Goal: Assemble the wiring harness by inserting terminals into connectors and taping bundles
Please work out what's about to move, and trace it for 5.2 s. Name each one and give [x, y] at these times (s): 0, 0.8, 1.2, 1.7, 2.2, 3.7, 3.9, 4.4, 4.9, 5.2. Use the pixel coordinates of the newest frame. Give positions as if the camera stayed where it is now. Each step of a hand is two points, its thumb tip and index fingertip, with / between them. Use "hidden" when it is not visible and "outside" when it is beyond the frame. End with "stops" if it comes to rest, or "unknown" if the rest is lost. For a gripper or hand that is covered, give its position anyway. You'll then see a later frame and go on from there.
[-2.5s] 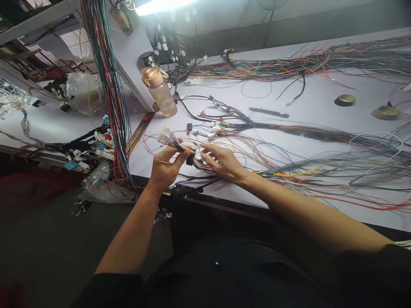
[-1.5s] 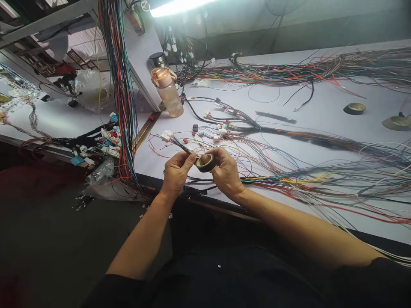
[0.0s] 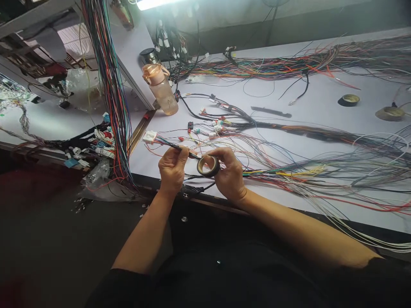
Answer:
black tape roll: [208, 166] [211, 157] [207, 169] [205, 160] [205, 174] [212, 166] [209, 163] [216, 173] [221, 169] [219, 176]
wiring harness with large white connector: [180, 149] [181, 154] [181, 155] [179, 159] [189, 144] [194, 154] [197, 145] [192, 142] [192, 153] [192, 153]
left hand: [187, 150]/[188, 150] [195, 160]/[195, 159] [196, 161]/[196, 159] [197, 166]/[199, 165] [200, 152]/[203, 152] [210, 164]/[212, 162] [209, 155]/[211, 154] [205, 149]/[203, 149] [209, 160]/[208, 159] [210, 160]/[208, 160]
right hand: [207, 158]/[208, 157] [204, 150]/[207, 154] [201, 160]/[205, 160] [205, 160]/[206, 162] [216, 170]/[206, 164] [211, 165]/[214, 172] [223, 160]/[217, 158] [215, 162]/[213, 162] [217, 162]/[218, 161] [214, 168]/[216, 168]

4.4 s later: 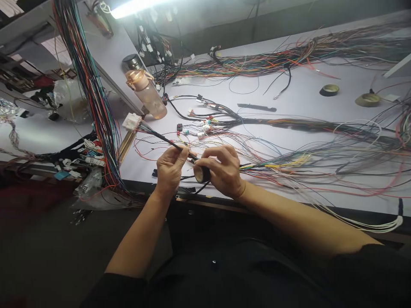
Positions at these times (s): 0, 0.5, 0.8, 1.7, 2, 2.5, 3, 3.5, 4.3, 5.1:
black tape roll: [202, 174] [207, 169] [205, 176] [204, 161] [199, 169] [203, 175] [210, 173] [210, 161] [211, 159] [222, 160]
wiring harness with large white connector: [176, 145] [178, 156] [178, 156] [177, 166] [181, 155] [179, 153] [181, 159] [180, 167] [195, 146] [184, 152]
left hand: [189, 151]/[188, 151] [195, 161]/[195, 160] [196, 161]/[195, 161] [197, 168]/[201, 167] [198, 162]/[201, 160] [194, 156]/[195, 154] [200, 165]/[200, 163] [202, 168]/[204, 167] [211, 153]/[210, 152] [201, 154]/[201, 154]
right hand: [200, 163]/[198, 162] [202, 163]/[205, 161] [200, 168]/[202, 168] [204, 163]/[202, 161] [210, 162]/[207, 164] [202, 167]/[201, 166] [208, 166]/[211, 166] [214, 158]/[209, 154] [214, 168]/[218, 168] [220, 156]/[221, 156]

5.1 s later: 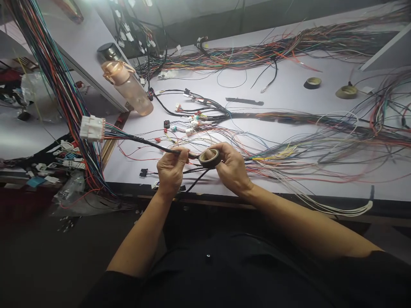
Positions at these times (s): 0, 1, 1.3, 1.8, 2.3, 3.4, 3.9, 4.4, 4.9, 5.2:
black tape roll: [209, 157] [205, 157] [202, 154] [198, 165] [211, 165] [204, 154] [204, 157] [200, 165] [210, 168] [215, 162]
wiring harness with large white connector: [170, 151] [175, 162] [175, 159] [175, 148] [172, 152] [181, 157] [181, 152] [181, 142] [179, 142] [177, 148]
left hand: [187, 152]/[187, 152] [194, 161]/[195, 160] [195, 157]/[198, 156] [195, 149]/[196, 149] [191, 150]/[190, 150] [203, 160]/[200, 158] [202, 154]/[200, 153] [204, 148]/[200, 148] [194, 143]/[193, 148] [197, 152]/[196, 150]
right hand: [207, 153]/[208, 153] [212, 159]/[204, 149] [210, 165]/[205, 152] [202, 159]/[196, 155] [213, 159]/[215, 158] [210, 160]/[205, 157] [213, 157]/[204, 154] [206, 164]/[200, 153] [214, 158]/[210, 158] [217, 156]/[217, 155]

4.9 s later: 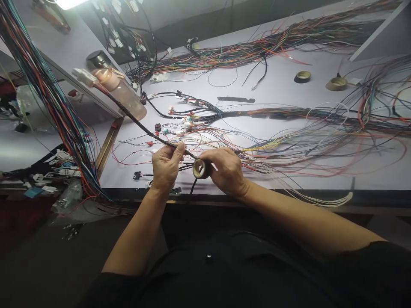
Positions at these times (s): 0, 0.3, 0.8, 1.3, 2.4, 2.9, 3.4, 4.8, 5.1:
black tape roll: [202, 169] [208, 162] [206, 170] [204, 158] [198, 158] [195, 165] [196, 167] [211, 161] [209, 162]
wiring harness with large white connector: [170, 145] [168, 151] [172, 154] [171, 160] [177, 142] [183, 142] [180, 145] [179, 160] [178, 159]
left hand: [185, 145]/[185, 149] [189, 153]/[188, 151] [195, 157]/[193, 157] [195, 163]/[193, 161] [199, 150]/[198, 149] [199, 148]/[194, 150] [196, 147]/[193, 153] [200, 164]/[199, 163] [200, 163]/[198, 163]
right hand: [206, 159]/[202, 159] [209, 156]/[209, 155] [209, 163]/[207, 161] [210, 155]/[205, 152] [209, 158]/[211, 159] [206, 163]/[208, 162] [204, 167]/[205, 173] [207, 156]/[208, 156] [213, 166]/[204, 156]

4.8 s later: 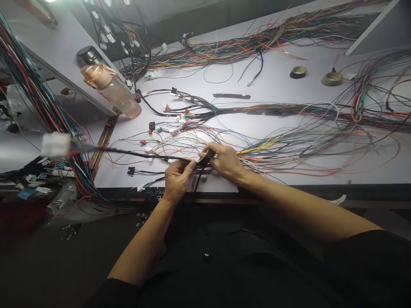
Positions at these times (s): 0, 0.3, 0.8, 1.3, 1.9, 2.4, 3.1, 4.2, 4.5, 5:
black tape roll: [206, 158] [204, 159] [196, 153] [193, 154] [189, 166] [190, 167] [206, 158] [203, 158] [203, 160] [227, 140]
wiring harness with large white connector: [173, 158] [173, 157] [172, 161] [171, 151] [173, 143] [173, 144] [175, 151] [175, 157] [176, 156] [180, 161]
left hand: [195, 161]/[194, 161] [194, 161]/[193, 161] [193, 164]/[193, 163] [190, 154]/[191, 151] [190, 146]/[189, 154] [190, 147]/[189, 154] [195, 158]/[192, 154] [196, 161]/[193, 159] stops
right hand: [202, 153]/[203, 154] [207, 164]/[199, 153] [201, 157]/[198, 157] [201, 156]/[199, 153] [198, 166]/[193, 156] [192, 157]/[192, 155] [201, 152]/[209, 153] [204, 162]/[201, 164] [201, 160]/[204, 162] [217, 116]/[215, 109]

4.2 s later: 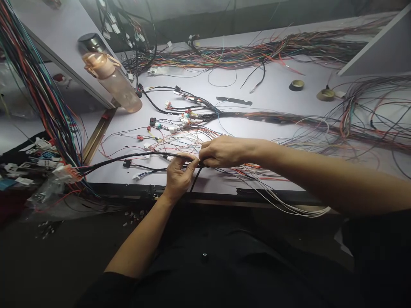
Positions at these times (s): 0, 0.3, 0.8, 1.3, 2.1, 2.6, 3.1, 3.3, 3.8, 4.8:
black tape roll: [204, 159] [203, 161] [228, 143] [253, 124] stops
wiring harness with large white connector: [177, 156] [176, 155] [181, 160] [175, 159] [173, 166] [165, 162] [165, 164] [166, 164] [178, 168] [180, 166]
left hand: [197, 161]/[194, 159] [196, 162]/[194, 161] [195, 162]/[191, 160] [190, 160]/[191, 161] [142, 151]/[159, 160] [123, 141]/[141, 152] [111, 139]/[132, 152] [109, 140]/[129, 151] [143, 153]/[159, 160] [142, 150]/[162, 162]
right hand: [205, 163]/[201, 165] [202, 161]/[204, 163] [220, 119]/[219, 111] [201, 166]/[200, 162] [194, 167]/[199, 170] [171, 168]/[175, 172] [188, 156]/[185, 161] [186, 168]/[183, 166] [185, 170]/[184, 170] [185, 167]/[185, 172]

